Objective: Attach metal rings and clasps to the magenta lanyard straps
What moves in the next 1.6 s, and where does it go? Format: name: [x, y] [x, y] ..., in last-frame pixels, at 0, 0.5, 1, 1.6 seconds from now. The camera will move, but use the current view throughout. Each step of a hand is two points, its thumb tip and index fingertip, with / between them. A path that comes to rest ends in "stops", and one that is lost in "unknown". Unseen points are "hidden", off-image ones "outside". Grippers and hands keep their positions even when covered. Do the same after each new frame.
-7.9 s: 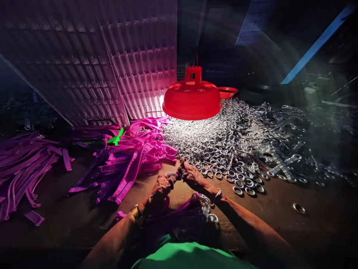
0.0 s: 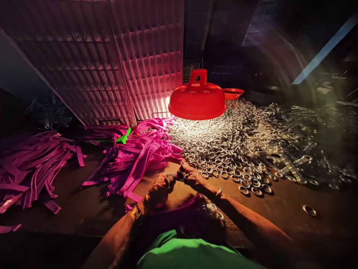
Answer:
right hand: [181, 176]/[182, 178] [180, 178]/[178, 179] [178, 182]/[177, 182] [178, 181]/[177, 185]

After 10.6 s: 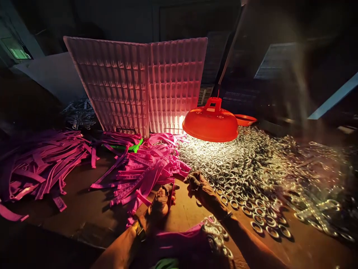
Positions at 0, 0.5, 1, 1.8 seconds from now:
magenta lanyard strap: hidden [176, 190] [178, 199] [191, 230]
metal ring: [187, 180] [184, 187] [184, 196] [195, 237]
right hand: [190, 177]/[190, 179] [185, 189]/[185, 189] [185, 191]/[187, 194] [191, 242]/[191, 250]

